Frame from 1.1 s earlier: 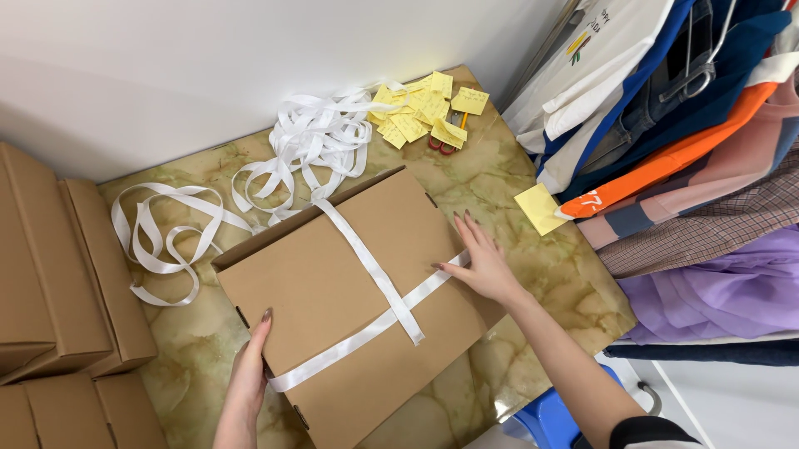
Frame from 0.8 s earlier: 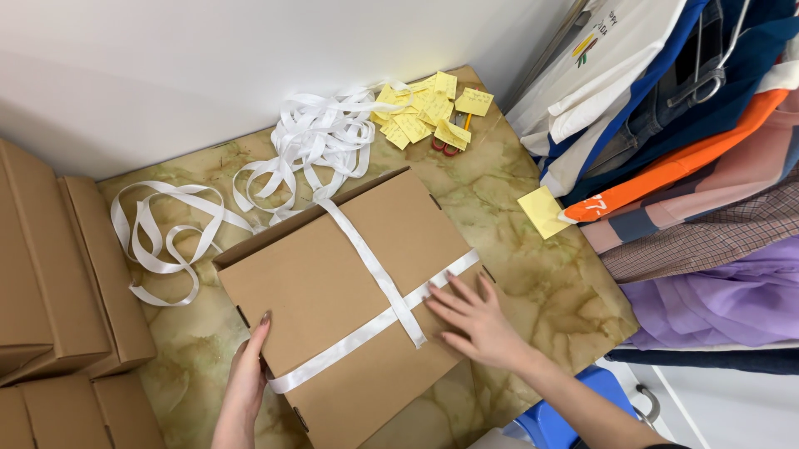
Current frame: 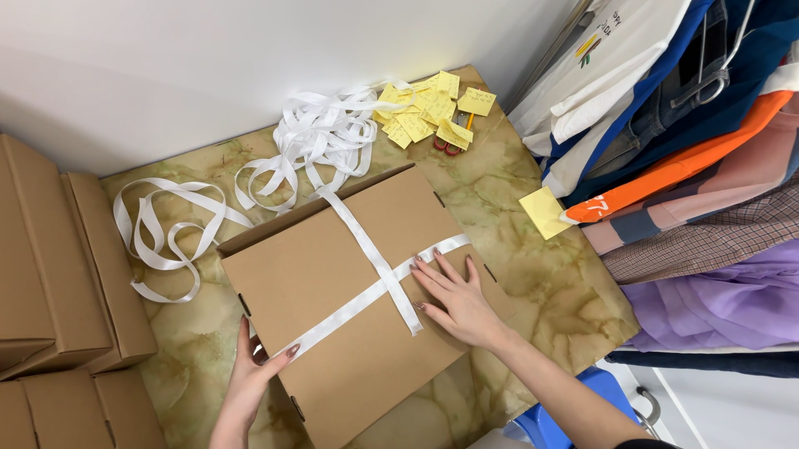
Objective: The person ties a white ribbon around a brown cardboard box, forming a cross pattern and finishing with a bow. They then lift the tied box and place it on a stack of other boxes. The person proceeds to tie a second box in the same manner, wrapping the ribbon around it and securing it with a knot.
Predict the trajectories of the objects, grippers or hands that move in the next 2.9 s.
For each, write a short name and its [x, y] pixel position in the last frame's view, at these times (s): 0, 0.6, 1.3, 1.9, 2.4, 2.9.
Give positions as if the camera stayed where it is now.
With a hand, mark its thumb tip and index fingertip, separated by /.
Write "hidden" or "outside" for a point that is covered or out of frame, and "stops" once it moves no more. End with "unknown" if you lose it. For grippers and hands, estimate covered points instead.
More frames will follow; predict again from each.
white satin ribbon: [390, 279] [384, 269] [384, 269] [371, 280] [388, 273] [396, 276]
left hand: [292, 350]/[245, 316] [289, 327]/[247, 310] [285, 318]/[276, 311] [288, 317]/[279, 312] [294, 315]/[284, 310] [301, 324]/[286, 311]
right hand: [424, 302]/[413, 268] [432, 270]/[428, 237] [428, 273]/[434, 265] [405, 340]/[415, 348] [447, 337]/[449, 342] [474, 258]/[473, 251]

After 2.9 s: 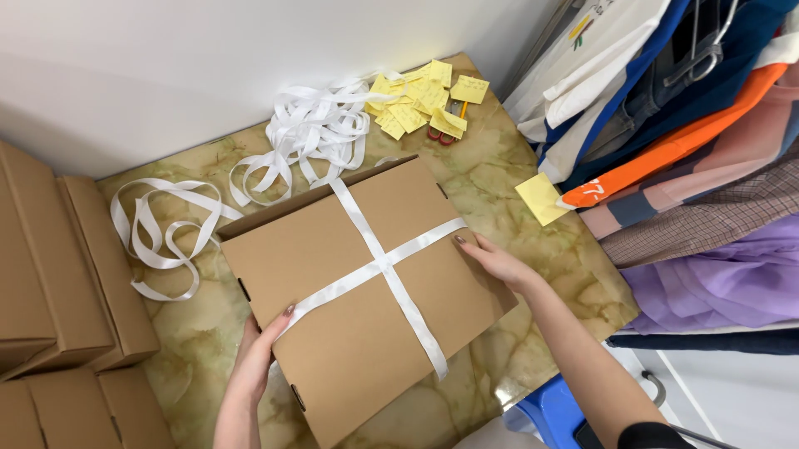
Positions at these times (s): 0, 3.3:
right hand: [461, 241]/[462, 235] [521, 226]/[486, 231]

